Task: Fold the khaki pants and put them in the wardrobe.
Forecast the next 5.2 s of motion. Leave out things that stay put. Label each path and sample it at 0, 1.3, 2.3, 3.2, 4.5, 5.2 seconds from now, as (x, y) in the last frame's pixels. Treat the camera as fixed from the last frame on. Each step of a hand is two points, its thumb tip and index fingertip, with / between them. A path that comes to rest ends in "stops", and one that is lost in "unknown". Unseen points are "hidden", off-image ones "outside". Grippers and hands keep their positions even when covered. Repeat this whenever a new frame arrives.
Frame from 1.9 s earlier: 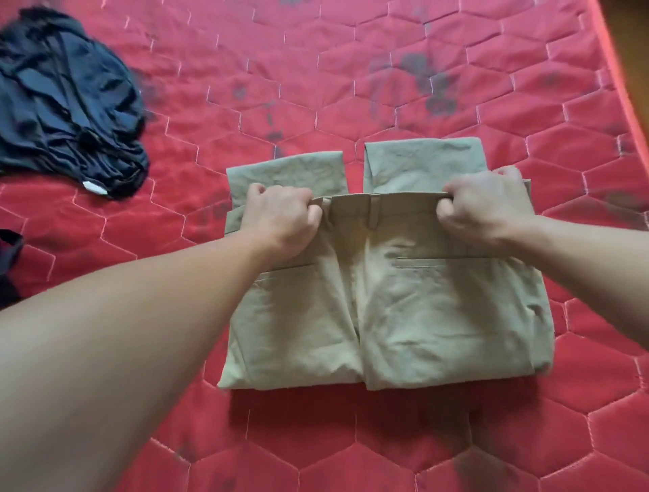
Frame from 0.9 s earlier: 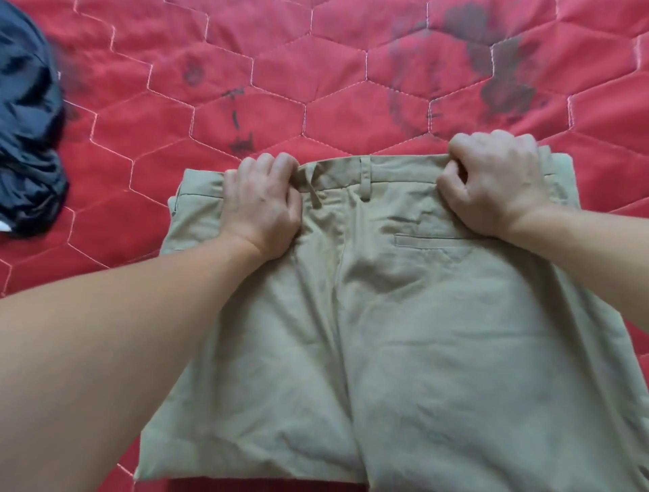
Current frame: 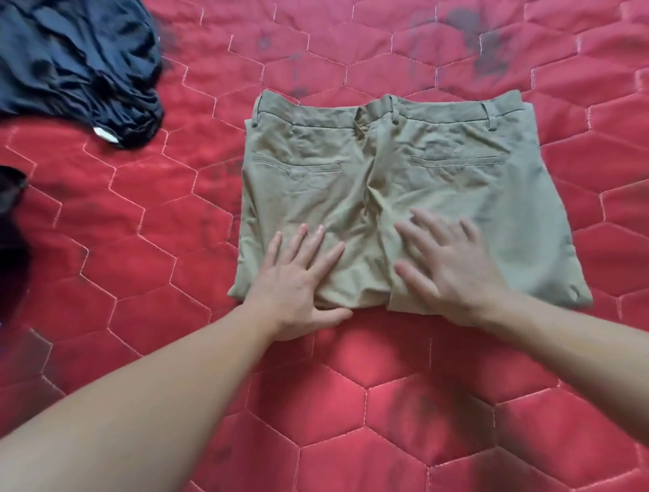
khaki pants: (396, 203) (432, 198) (481, 202) (466, 247) (491, 215) (474, 284)
left hand: (347, 309)/(343, 240) (330, 197)/(335, 178) (454, 240)/(430, 242) (431, 242)/(417, 267) (438, 175)/(452, 122) (411, 306)/(411, 296)
right hand: (395, 263)/(401, 226) (395, 240)/(399, 221) (516, 241)/(519, 236) (524, 251)/(499, 277) (577, 178)/(560, 141) (568, 306)/(539, 305)

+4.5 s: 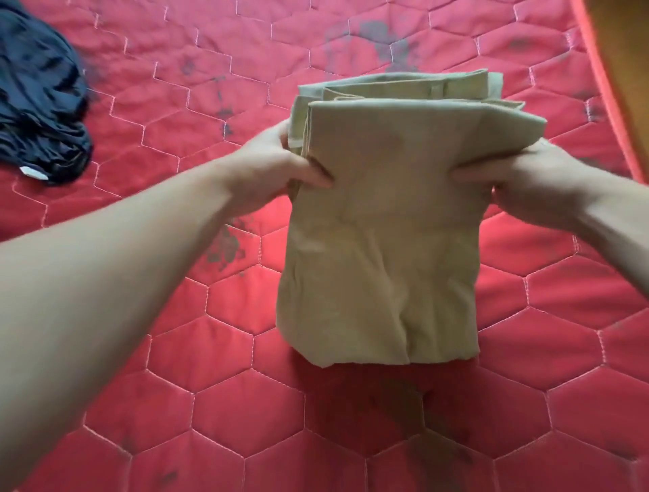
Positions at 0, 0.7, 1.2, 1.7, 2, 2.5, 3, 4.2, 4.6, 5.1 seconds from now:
khaki pants: (387, 218) (382, 281) (374, 275) (379, 280) (387, 290) hidden hidden hidden hidden hidden
left hand: (328, 188)/(341, 138) (320, 312)/(325, 301) (371, 293)/(361, 261) (352, 261)/(298, 266) (361, 259)/(354, 280) unknown
right hand: (454, 178)/(439, 146) (466, 293)/(448, 294) (387, 280)/(404, 237) (415, 263)/(463, 258) (425, 252)/(427, 283) unknown

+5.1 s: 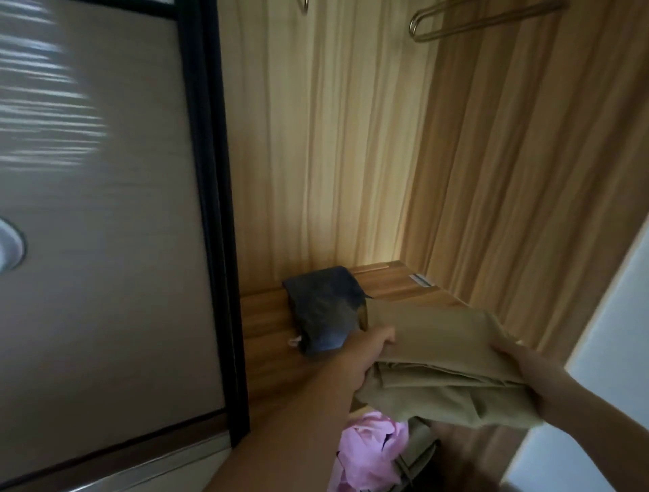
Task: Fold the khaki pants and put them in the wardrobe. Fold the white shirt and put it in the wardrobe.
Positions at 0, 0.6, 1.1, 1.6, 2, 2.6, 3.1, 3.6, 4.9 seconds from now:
khaki pants: (441, 360) (340, 278) (330, 303) (347, 287) (341, 309) (341, 309) hidden hidden hidden
left hand: (399, 336)/(390, 340) (308, 254)/(283, 269) (304, 289)/(288, 300) (342, 265)/(330, 251) (430, 338)/(428, 335) unknown
right hand: (484, 338)/(491, 345) (370, 248)/(367, 269) (354, 283)/(360, 300) (384, 273)/(390, 265) (497, 358)/(509, 334) unknown

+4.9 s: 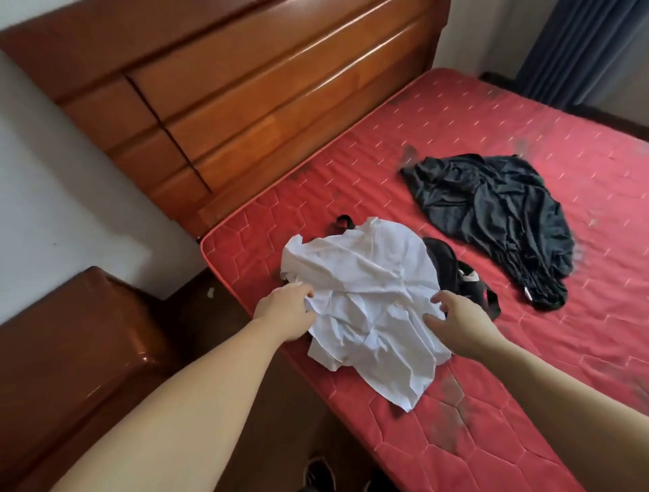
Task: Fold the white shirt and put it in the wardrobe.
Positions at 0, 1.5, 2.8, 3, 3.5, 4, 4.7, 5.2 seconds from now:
white button-up shirt: (370, 304) (426, 274) outside outside hidden outside outside outside
left hand: (311, 304)/(314, 291) (420, 179)/(420, 196) unknown
right hand: (423, 314)/(431, 299) (550, 201)/(546, 226) unknown

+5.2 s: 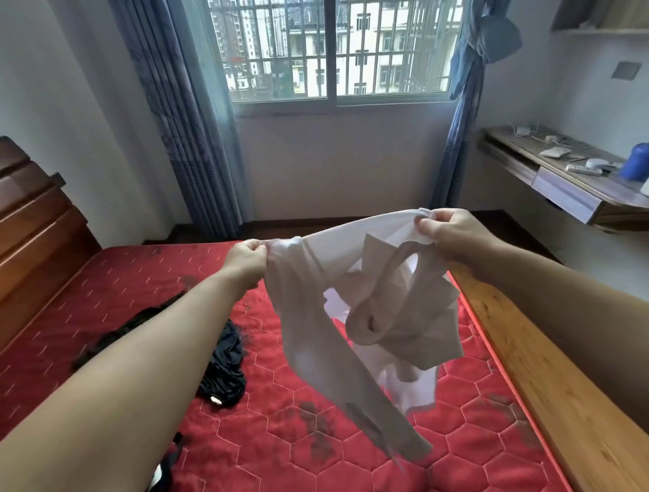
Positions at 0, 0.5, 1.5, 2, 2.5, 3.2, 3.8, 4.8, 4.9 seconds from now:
white button-up shirt: (365, 309) (406, 328) (358, 353) (352, 365) (342, 313) (347, 316) (355, 438) (354, 429) (356, 424)
left hand: (268, 244)/(275, 251) (398, 275)/(393, 268) (312, 245)/(299, 260) (291, 276)/(305, 266) (287, 218)/(300, 209) (304, 346)/(316, 338) outside (318, 428)/(305, 408) (327, 420)/(318, 398)
right hand: (414, 219)/(410, 230) (405, 219)/(401, 230) (449, 296)/(430, 298) (426, 279)/(426, 288) (400, 238)/(384, 239) (398, 355)/(398, 347) outside (389, 438)/(401, 424) (383, 419)/(391, 405)

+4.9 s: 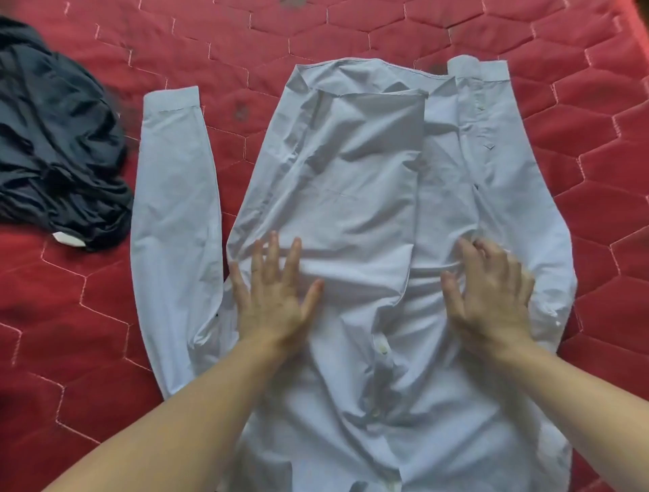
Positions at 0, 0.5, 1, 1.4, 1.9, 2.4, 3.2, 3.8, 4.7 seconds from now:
white button-up shirt: (380, 284) (377, 248) (367, 244) (362, 240) (358, 233) (353, 231) (358, 216) (356, 219) (329, 294)
left hand: (317, 277)/(294, 234) (322, 187)/(302, 154) (304, 155)/(282, 117) (307, 144)/(288, 119) (295, 141)/(278, 117) (280, 135)/(261, 112) (280, 130)/(262, 112) (280, 132)/(262, 112) (168, 301)/(154, 283)
right hand: (444, 276)/(458, 246) (417, 193)/(428, 166) (436, 191)/(448, 166) (436, 191)/(447, 164) (369, 141)/(377, 107) (401, 129)/(414, 100) (386, 102)/(401, 72) (363, 151)/(369, 118) (188, 323)/(200, 317)

